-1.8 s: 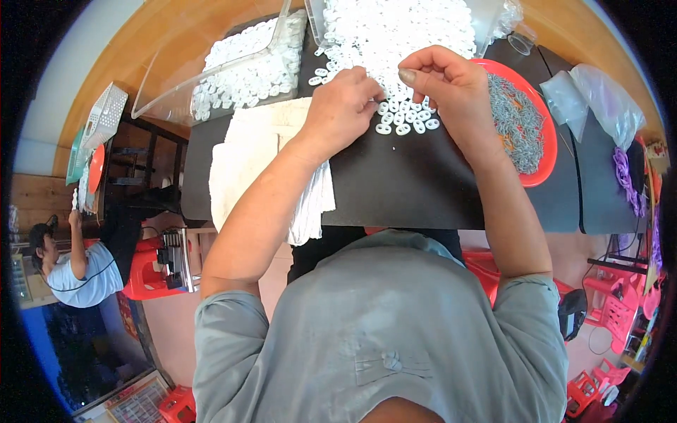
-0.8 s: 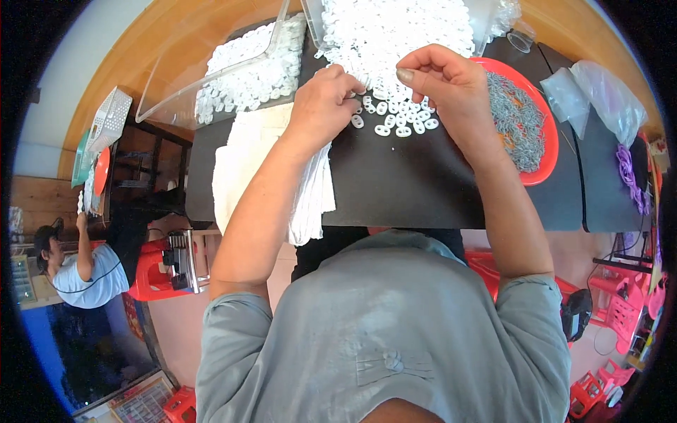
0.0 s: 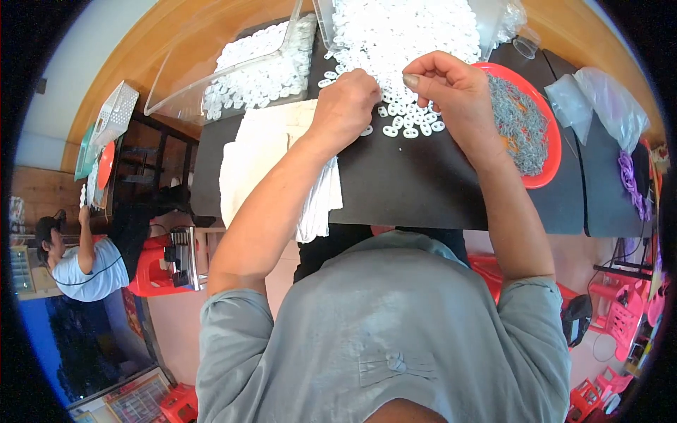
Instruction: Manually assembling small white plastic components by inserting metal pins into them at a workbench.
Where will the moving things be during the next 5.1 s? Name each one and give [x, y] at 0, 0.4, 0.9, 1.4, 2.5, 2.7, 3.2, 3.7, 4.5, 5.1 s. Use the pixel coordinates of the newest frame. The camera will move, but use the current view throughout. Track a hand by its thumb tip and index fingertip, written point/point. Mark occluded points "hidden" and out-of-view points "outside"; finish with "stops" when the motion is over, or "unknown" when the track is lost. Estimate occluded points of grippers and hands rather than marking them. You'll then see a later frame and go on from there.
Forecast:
thin metal pin: [403, 74] [399, 79] [396, 80] [388, 83] [396, 74] [399, 73] [402, 70] [401, 71] [399, 78] [388, 84]
left hand: [378, 97]/[376, 91] [383, 82]/[383, 87] [386, 83]/[386, 90] [378, 82]/[378, 89] [384, 111]/[383, 105] [383, 113]/[385, 106] [391, 113]/[397, 107] [390, 120]/[389, 118] [375, 82]/[378, 81] [379, 82]/[379, 82]
right hand: [409, 79]/[406, 75] [404, 84]/[401, 81] [401, 83]/[398, 83] [392, 86]/[390, 86] [408, 78]/[401, 72] [409, 78]/[404, 72] [411, 76]/[406, 70] [409, 77]/[403, 70] [405, 81]/[402, 79] [393, 86]/[391, 84]

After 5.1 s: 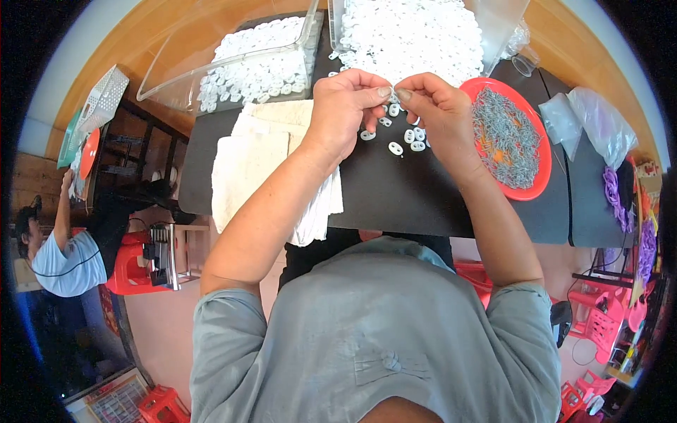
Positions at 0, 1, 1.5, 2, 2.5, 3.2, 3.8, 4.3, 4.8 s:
white oval plastic piece: [392, 94] [390, 95] [389, 91] [390, 96] [388, 95] [387, 95] [386, 100] [381, 84] [378, 77]
left hand: [387, 88]/[386, 88] [384, 90]/[383, 95] [385, 89]/[382, 96] [387, 93]/[384, 100] [385, 92]/[384, 99] [386, 94]/[384, 100] [384, 99]/[381, 107] [378, 87]/[375, 94] [376, 78]/[377, 83]
right hand: [400, 93]/[398, 91] [400, 94]/[399, 94] [400, 92]/[398, 87] [404, 99]/[400, 92] [402, 99]/[400, 94] [402, 99]/[400, 94] [394, 100]/[396, 97] [406, 91]/[406, 86] [401, 140]/[406, 135]

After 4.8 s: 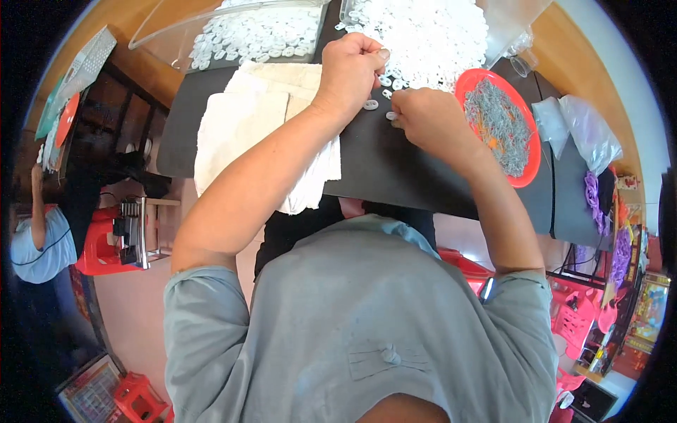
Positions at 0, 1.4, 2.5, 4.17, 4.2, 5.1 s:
white oval plastic piece: [387, 52] [378, 37] [380, 47] [399, 53] stops
white oval plastic piece: [392, 116] [368, 72] [372, 72] hidden hidden hidden
left hand: [386, 53]/[385, 58] [367, 35]/[374, 40] [371, 42]/[376, 47] [389, 49]/[393, 61] stops
right hand: [400, 117]/[406, 113] [367, 82]/[364, 75] [376, 75]/[373, 75] [416, 56]/[415, 53] [415, 56]/[414, 53] [422, 52]/[412, 42]

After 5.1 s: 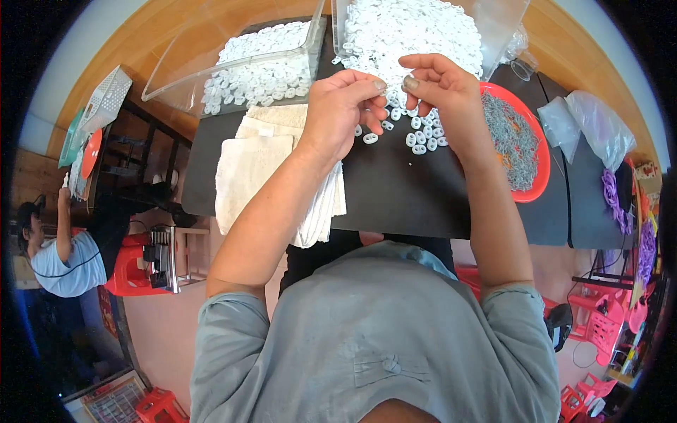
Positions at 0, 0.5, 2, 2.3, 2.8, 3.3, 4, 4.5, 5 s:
white oval plastic piece: [388, 86] [388, 84] [395, 95] [387, 87] [392, 95] [390, 103] [383, 102] hidden hidden
left hand: [380, 83]/[382, 88] [379, 82]/[383, 87] [395, 95]/[394, 82] [387, 93]/[385, 78] [401, 108]/[394, 84] [403, 115]/[391, 95] [398, 112]/[384, 102] [373, 68]/[369, 68] [384, 119]/[387, 116]
right hand: [412, 78]/[402, 69] [402, 85]/[393, 75] [403, 85]/[401, 95] [399, 82]/[395, 94] [405, 87]/[401, 103] [401, 94]/[400, 112] [396, 96]/[393, 113] [406, 39]/[405, 52] [465, 101]/[468, 94]

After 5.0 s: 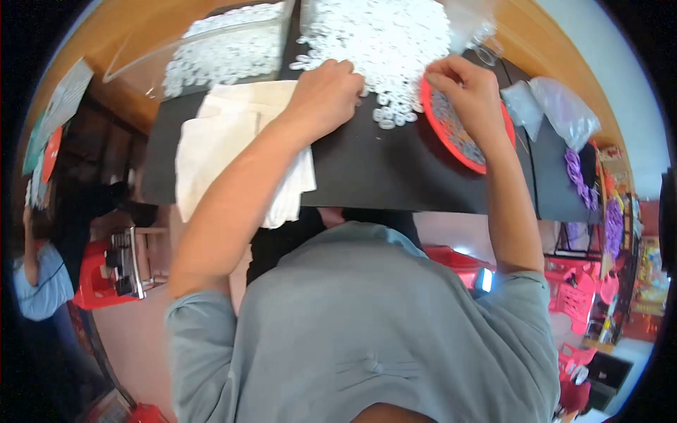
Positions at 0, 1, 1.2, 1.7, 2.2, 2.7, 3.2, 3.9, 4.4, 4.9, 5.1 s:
white oval plastic piece: hidden [352, 106] [354, 107] [369, 78] [364, 86] [361, 76] [362, 77] [360, 70] [362, 67] [357, 67] [355, 70]
thin metal pin: hidden [470, 109] [464, 102] [372, 68] [367, 75] [362, 70] [362, 71] [365, 70] [366, 66] [364, 65] [358, 67]
left hand: [351, 96]/[353, 93] [348, 103]/[348, 99] [353, 102]/[353, 98] [363, 74]/[365, 75] [361, 79]/[359, 78] [358, 75]/[358, 77] [357, 73]/[358, 75] [359, 66]/[360, 58] [357, 66]/[358, 63] [350, 66]/[350, 61] [351, 65]/[352, 61]
right hand: [433, 78]/[436, 72] [475, 114]/[473, 109] [469, 106]/[466, 102] [382, 69]/[373, 56] [374, 73]/[369, 59] [375, 72]/[369, 63] [373, 70]/[371, 65] [373, 68]/[364, 73] [371, 68]/[363, 70] [371, 67]/[365, 69] [365, 70]/[360, 72]

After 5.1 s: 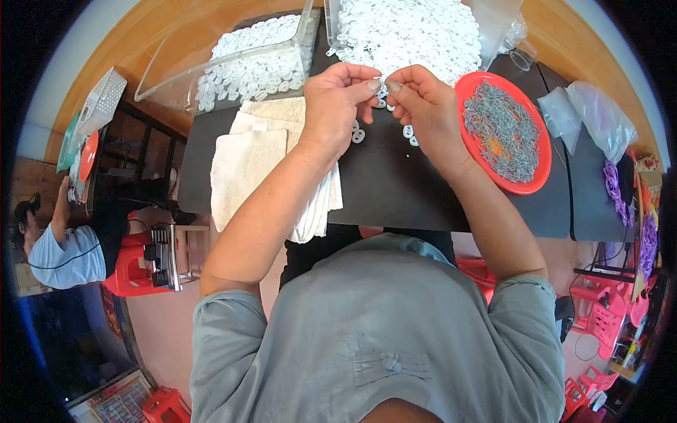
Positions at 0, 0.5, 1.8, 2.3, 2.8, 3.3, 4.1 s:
white oval plastic piece: [382, 85] [383, 85] [384, 88] [384, 97] [377, 92] [353, 60] [359, 62]
left hand: [376, 80]/[378, 76] [378, 82]/[378, 78] [380, 85]/[379, 92] [381, 90]/[379, 100] [373, 84]/[371, 92] [353, 60]/[353, 65] [356, 63]/[357, 67]
right hand: [392, 85]/[387, 86] [393, 86]/[390, 87] [398, 87]/[397, 84] [396, 93]/[393, 89] [386, 90]/[385, 86] [366, 136]/[363, 130] [370, 143]/[369, 132]

